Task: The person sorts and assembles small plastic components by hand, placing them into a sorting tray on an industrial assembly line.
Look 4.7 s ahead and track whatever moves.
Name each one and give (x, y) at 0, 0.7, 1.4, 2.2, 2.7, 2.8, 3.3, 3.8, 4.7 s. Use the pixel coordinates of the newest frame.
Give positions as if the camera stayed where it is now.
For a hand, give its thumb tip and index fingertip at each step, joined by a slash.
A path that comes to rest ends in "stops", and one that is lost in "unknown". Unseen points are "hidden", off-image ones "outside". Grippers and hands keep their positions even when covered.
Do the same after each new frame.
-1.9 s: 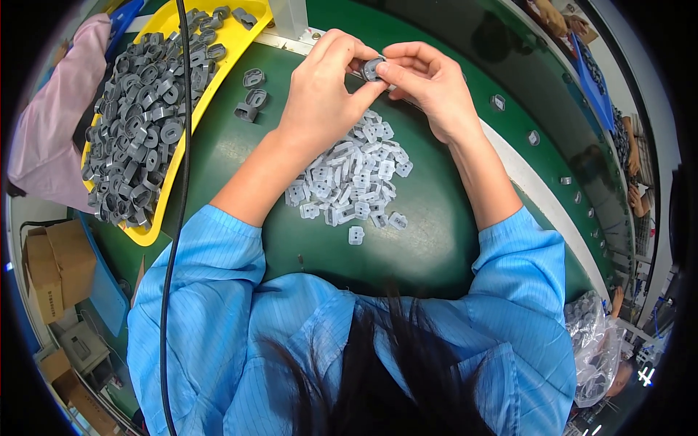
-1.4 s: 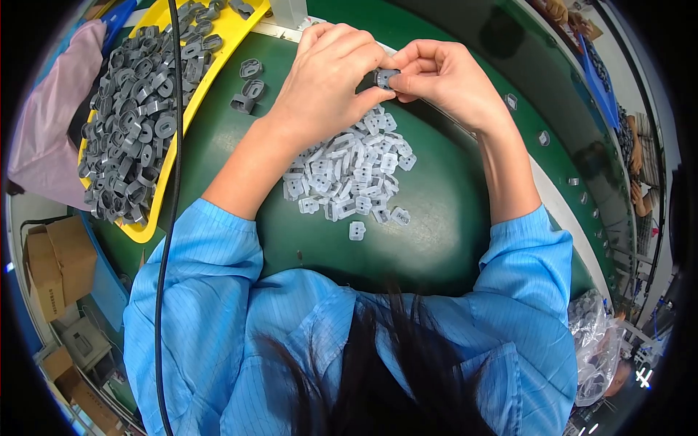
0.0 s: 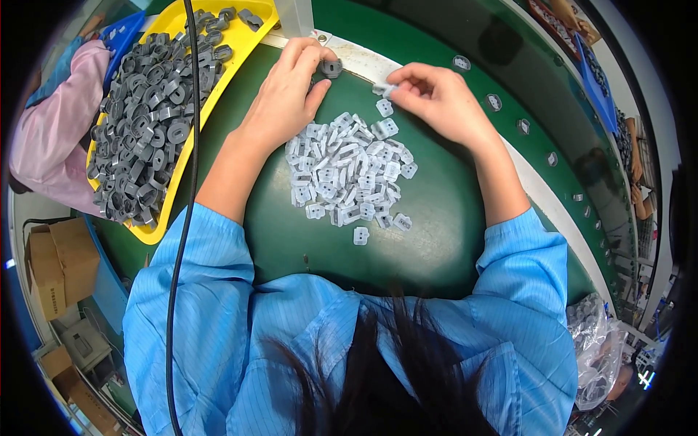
dark gray plastic housing: (330, 68) (356, 64) (381, 64) (394, 78) (444, 60) (451, 62) (497, 99) stops
dark gray plastic housing: hidden (339, 71) (363, 82) (363, 82) (363, 82) (363, 82) (342, 66) (384, 73) (381, 72)
pale gray plastic insert: (384, 88) (393, 88) (381, 64) (393, 77) hidden hidden hidden hidden hidden
pale gray plastic insert: (384, 107) (384, 107) (384, 107) (384, 107) (384, 107) (384, 107) (388, 110) (389, 67) (383, 70)
left hand: (329, 83)/(328, 61) (360, 73)/(347, 52) (384, 78)/(374, 56) (396, 94)/(401, 64) (370, 94)/(363, 59) (363, 93)/(352, 56) (358, 77)/(334, 61) (384, 84)/(376, 67) (383, 80)/(381, 60)
right hand: (397, 97)/(395, 85) (396, 95)/(403, 83) (388, 68)/(391, 66) (401, 78)/(392, 67) (442, 59)/(448, 48) (437, 61)/(439, 49) (395, 111)/(400, 104) (398, 65)/(395, 67) (388, 72)/(394, 66)

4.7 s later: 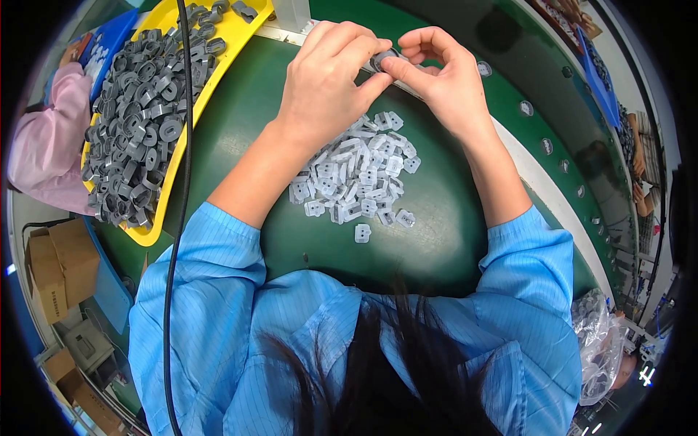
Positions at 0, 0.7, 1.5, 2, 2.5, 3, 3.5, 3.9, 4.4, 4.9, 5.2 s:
dark gray plastic housing: (382, 61) (388, 91) (421, 88) (465, 93) (497, 98) (519, 104) stops
dark gray plastic housing: hidden hidden hidden (317, 87) (359, 57) (373, 58) (373, 61) (389, 85) (388, 71) (387, 80) (405, 83)
pale gray plastic insert: (383, 60) (388, 91) (419, 88) hidden hidden hidden hidden hidden hidden hidden hidden
pale gray plastic insert: (379, 78) (379, 78) (379, 78) (379, 78) (398, 55) (374, 57) (374, 61) (389, 85) (386, 71) (386, 81) (406, 85)
left hand: (384, 71)/(381, 50) (383, 103)/(398, 77) (397, 90)/(411, 59) (308, 90)/(305, 67) (367, 73)/(361, 48) (384, 67)/(372, 44) (385, 68)/(372, 48) (383, 94)/(391, 72) (385, 90)/(385, 63) (383, 94)/(392, 69) (411, 101)/(413, 66)
right hand: (388, 63)/(395, 56) (396, 92)/(395, 87) (423, 79)/(410, 62) (389, 66)/(409, 62) (398, 58)/(395, 56) (381, 55)/(383, 54) (381, 61)/(387, 58) (397, 81)/(391, 77) (405, 64)/(391, 57) (401, 77)/(395, 63) (419, 80)/(403, 57)

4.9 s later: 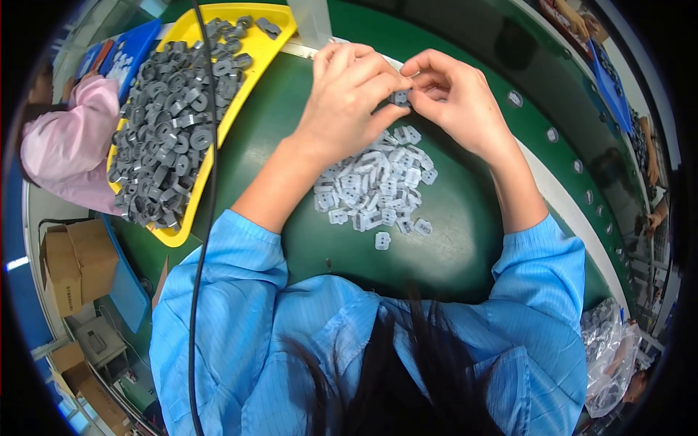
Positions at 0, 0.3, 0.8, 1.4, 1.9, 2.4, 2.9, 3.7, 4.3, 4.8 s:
dark gray plastic housing: (400, 97) (415, 101) (469, 60) (506, 80) stops
dark gray plastic housing: hidden hidden hidden hidden hidden hidden (259, 29) (336, 106) (373, 81) (368, 88)
pale gray plastic insert: (400, 97) (419, 102) hidden hidden hidden hidden hidden hidden hidden hidden
pale gray plastic insert: hidden hidden hidden hidden hidden hidden hidden (389, 92) (389, 60) (390, 64)
left hand: (398, 109)/(406, 85) (424, 115)/(424, 83) outside (294, 39)/(296, 30) (252, 15)/(223, 25) (257, 34)/(250, 28) (268, 29)/(273, 16) (347, 125)/(321, 101) (369, 51)/(383, 63) (371, 50)/(388, 61)
right hand: (415, 92)/(408, 79) (430, 96)/(416, 74) (463, 62)/(469, 45) (434, 86)/(433, 68) (420, 80)/(417, 68) (422, 171)/(397, 130) (408, 87)/(402, 79) (405, 88)/(405, 80) (393, 61)/(393, 59) (396, 66)/(402, 61)

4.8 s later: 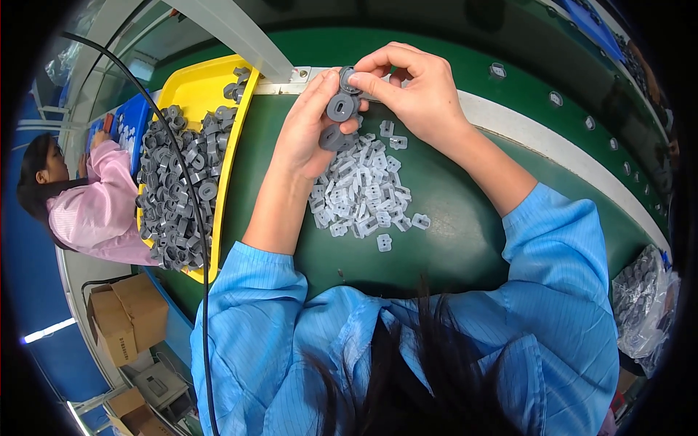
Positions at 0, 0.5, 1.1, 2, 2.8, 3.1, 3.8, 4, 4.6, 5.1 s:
dark gray plastic housing: (349, 80) (362, 95) (360, 89) (369, 76) (409, 46) (420, 49) (459, 61) stops
dark gray plastic housing: (340, 107) (343, 117) (327, 91) (331, 79) (318, 80) (324, 84) (325, 81) (327, 86) (350, 92) (343, 93)
dark gray plastic housing: hidden hidden hidden hidden (318, 108) (318, 110) (333, 108) (338, 111) (350, 119) (342, 119)
dark gray plastic housing: (332, 138) (330, 145) (324, 141) (333, 138) (315, 138) (313, 137) (323, 136) (327, 142) hidden hidden
pale gray plastic insert: (350, 78) (365, 93) (365, 88) hidden hidden hidden hidden hidden hidden hidden
pale gray plastic insert: (386, 129) (386, 129) (386, 129) (386, 129) (386, 129) (386, 129) (339, 70) (340, 76) (357, 82) (354, 87)
left hand: (329, 71)/(351, 74) (342, 75)/(359, 89) (329, 61)/(355, 79) (344, 75)/(344, 65) (302, 65)/(341, 64) (312, 69)/(335, 75) (319, 65)/(346, 75) (324, 66)/(350, 80) (345, 71)/(360, 82) (345, 73)/(354, 84)
right hand: (356, 78)/(361, 71) (363, 84)/(360, 84) (368, 90)/(363, 81) (373, 74)/(368, 71) (410, 50)/(412, 35) (418, 78)/(424, 67) (350, 73)/(352, 65) (350, 77)/(351, 64) (356, 82)/(356, 78) (365, 92)/(365, 77)

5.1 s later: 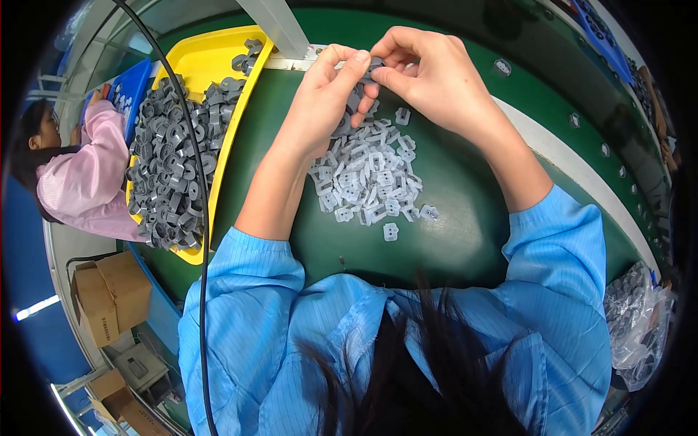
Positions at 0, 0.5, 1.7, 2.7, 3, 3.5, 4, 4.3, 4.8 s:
dark gray plastic housing: (372, 69) (440, 44) (505, 70) stops
dark gray plastic housing: (356, 98) hidden (360, 69) (368, 117) (366, 107) (368, 74) (364, 73) (379, 82) (366, 72)
dark gray plastic housing: hidden hidden hidden (315, 111) (288, 112) stops
pale gray plastic insert: hidden hidden hidden hidden (373, 87) (371, 72) (365, 72) (378, 81) (366, 72)
left hand: (367, 53)/(372, 65) (341, 77)/(332, 59) (363, 82)/(351, 23) (339, 61)/(338, 49) (372, 119)/(354, 93) (383, 89)/(369, 57) (382, 82)/(360, 63) (390, 94)/(385, 64) (378, 83)/(367, 59)
right hand: (383, 74)/(383, 60) (436, 44)/(439, 32) (372, 63)/(374, 58) (374, 74)/(379, 72) (378, 80)/(381, 82) (377, 73)/(386, 66) (369, 76)/(382, 58) (385, 74)/(379, 73) (378, 77)/(387, 64)

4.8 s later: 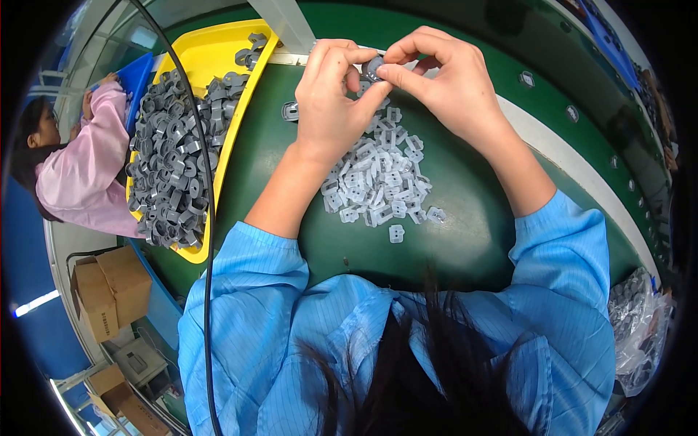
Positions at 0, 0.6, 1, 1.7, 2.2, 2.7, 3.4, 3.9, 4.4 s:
dark gray plastic housing: (374, 69) (390, 86) (387, 85) (438, 62) (475, 48) stops
dark gray plastic housing: (290, 111) (290, 111) (290, 111) (296, 108) (354, 64) (378, 77) (376, 73) (383, 71) (386, 77)
dark gray plastic housing: hidden hidden hidden hidden (334, 79) (340, 86) (350, 98) stops
pale gray plastic insert: (374, 69) (390, 86) (386, 85) hidden hidden hidden hidden hidden hidden
pale gray plastic insert: hidden hidden hidden (378, 85) (384, 81) (378, 65) (376, 66) hidden hidden
left hand: (386, 81)/(375, 56) (400, 98)/(399, 69) (401, 100)/(401, 68) (313, 118)/(293, 91) (367, 79)/(356, 51) (384, 97)/(373, 66) (355, 52)/(381, 61) (370, 53)/(387, 65) (364, 50)/(386, 66)
right hand: (386, 74)/(395, 61) (399, 76)/(397, 76) (400, 84)/(394, 75) (426, 50)/(420, 33) (402, 74)/(405, 68) (384, 69)/(389, 66) (390, 71)/(395, 64) (391, 67)/(388, 62) (396, 75)/(390, 57)

